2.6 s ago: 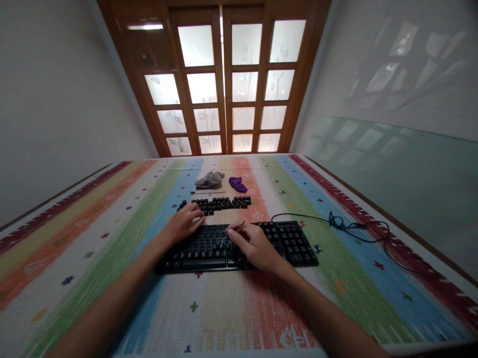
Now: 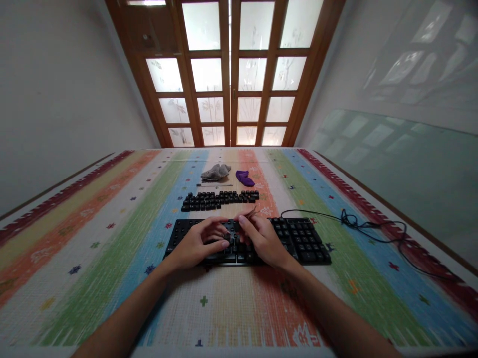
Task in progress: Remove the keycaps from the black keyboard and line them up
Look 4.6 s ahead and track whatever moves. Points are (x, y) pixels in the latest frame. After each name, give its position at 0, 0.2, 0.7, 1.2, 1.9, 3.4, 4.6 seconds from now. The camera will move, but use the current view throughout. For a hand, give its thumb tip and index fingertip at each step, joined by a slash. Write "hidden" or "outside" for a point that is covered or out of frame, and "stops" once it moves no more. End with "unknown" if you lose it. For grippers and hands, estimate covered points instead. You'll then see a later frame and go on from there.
black keycap: (232, 237) (229, 237) (229, 236) (225, 236) (228, 210) (227, 204) (224, 205)
left hand: (228, 245)/(229, 222) (228, 246)/(229, 224) (227, 246)/(227, 229) (224, 240)/(225, 234) (225, 213)/(228, 212) (225, 207)/(228, 206) (217, 207)/(220, 206)

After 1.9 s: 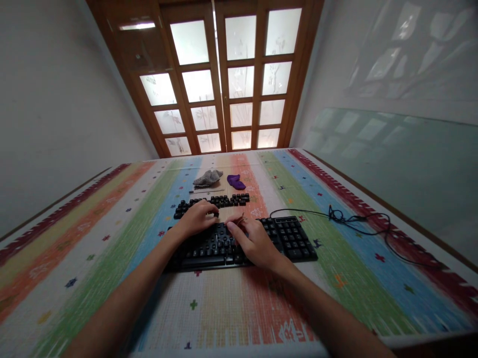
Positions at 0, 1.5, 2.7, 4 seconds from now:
wire keycap puller: (236, 222) (236, 222) (235, 224) (221, 231)
left hand: (215, 217)/(218, 216) (215, 211)/(219, 211) (209, 213)/(212, 211) (209, 241)/(212, 242)
right hand: (229, 224)/(225, 229) (226, 227)/(226, 233) (225, 229)/(225, 235) (214, 238)/(216, 244)

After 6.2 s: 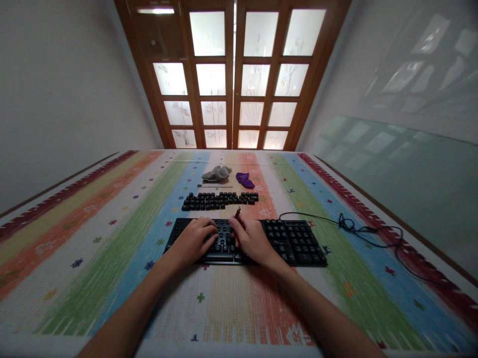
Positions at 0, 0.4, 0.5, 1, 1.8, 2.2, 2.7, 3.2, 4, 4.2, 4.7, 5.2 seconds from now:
wire keycap puller: (237, 215) (235, 213) (239, 211) (249, 212) (245, 224) (244, 225) (244, 224) (244, 221) (243, 220) (249, 214) (262, 206) (268, 203)
black keycap: hidden hidden hidden (235, 231) (227, 235) (226, 237) (222, 232) (221, 228) (223, 228) (222, 226) (222, 215) (229, 210)
left hand: (217, 235)/(219, 236) (216, 236)/(218, 236) (216, 235)/(218, 237) (222, 239)/(227, 220) (225, 239)/(224, 229) (225, 240)/(226, 232) (220, 232)/(221, 224) (220, 228)/(222, 224) (222, 230)/(224, 225) (222, 229)/(221, 224) (227, 222)/(223, 215) (230, 215)/(232, 211)
right hand: (229, 218)/(232, 230) (229, 216)/(232, 228) (231, 214)/(234, 226) (243, 212)/(238, 220) (246, 223)/(235, 226) (247, 224)/(235, 227) (247, 223)/(237, 224) (247, 219)/(238, 219) (245, 217)/(238, 218) (252, 211)/(244, 213) (266, 202)/(258, 203) (273, 198)/(264, 200)

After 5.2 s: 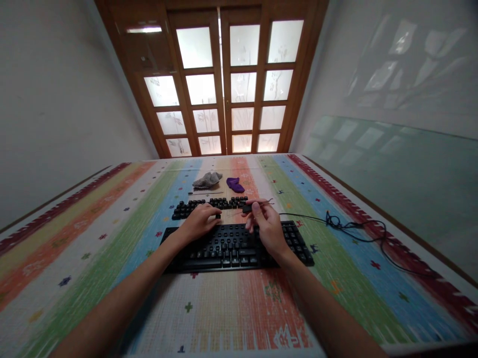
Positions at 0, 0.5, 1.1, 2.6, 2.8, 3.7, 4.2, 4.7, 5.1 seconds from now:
wire keycap puller: (250, 207) (250, 207) (249, 209) (247, 211) (247, 212) (233, 229) (232, 225) (236, 218) (236, 220)
left hand: (220, 220)/(222, 217) (222, 221)/(222, 220) (219, 217)/(220, 215) (219, 214)/(224, 211) (214, 214)/(218, 208) (215, 243)/(220, 241) (215, 243)/(220, 240) (215, 242)/(220, 241) (220, 248)/(226, 232)
right hand: (254, 202)/(248, 204) (254, 202)/(247, 205) (252, 203)/(246, 206) (248, 205)/(242, 208) (246, 207)/(241, 210) (226, 234)/(226, 239) (224, 231)/(224, 237) (228, 220)/(231, 229) (232, 219)/(231, 230)

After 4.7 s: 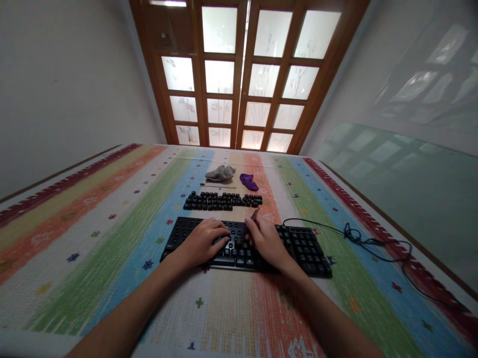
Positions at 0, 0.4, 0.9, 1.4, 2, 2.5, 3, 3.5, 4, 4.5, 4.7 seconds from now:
wire keycap puller: (253, 217) (256, 220) (254, 226) (255, 225) (261, 219) (265, 218) stops
black keycap: hidden (243, 232) (240, 239) (236, 235) (231, 229) (236, 213) (237, 211) stops
left hand: (228, 239)/(232, 238) (235, 246)/(241, 231) (238, 248)/(240, 232) (236, 240)/(238, 234) (230, 233)/(231, 229) (233, 216)/(235, 214) (234, 211)/(234, 212) (235, 211)/(233, 211) (235, 210)/(234, 211) (233, 209)/(235, 206) (232, 209)/(234, 206)
right hand: (245, 219)/(246, 228) (253, 219)/(247, 229) (253, 226)/(244, 229) (252, 224)/(246, 228) (259, 218)/(251, 221) (263, 215)/(255, 220) (261, 218)/(253, 220) (261, 218)/(254, 223) (260, 218)/(254, 224) (260, 217)/(255, 223) (259, 219)/(257, 227)

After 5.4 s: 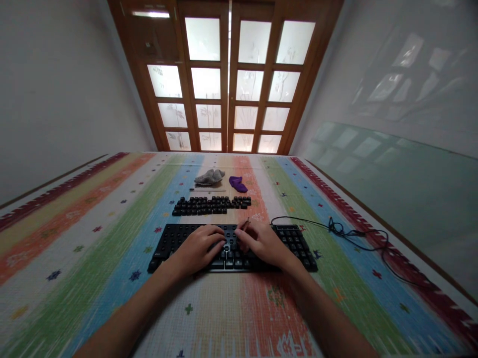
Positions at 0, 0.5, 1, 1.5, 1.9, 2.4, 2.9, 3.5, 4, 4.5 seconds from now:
wire keycap puller: (243, 227) (240, 227) (240, 223) (240, 220) (239, 217) (249, 217) (247, 221) (248, 221) (247, 224) (249, 219)
black keycap: hidden hidden hidden hidden hidden (237, 239) (230, 242) (226, 237) (225, 238) (222, 230)
left hand: (223, 243)/(228, 243) (220, 243)/(227, 242) (221, 243)/(228, 242) (221, 244)/(228, 243) (221, 243)/(228, 243) (222, 243)/(229, 236) (229, 249)/(229, 226) (227, 243)/(226, 236) (226, 242)/(225, 237) (223, 235)/(221, 231)
right hand: (235, 231)/(236, 238) (232, 232)/(233, 239) (234, 226)/(235, 235) (234, 224)/(235, 233) (233, 221)/(237, 231) (243, 216)/(238, 225) (243, 219)/(236, 227) (244, 218)/(237, 227) (240, 223)/(234, 229) (247, 215)/(239, 221)

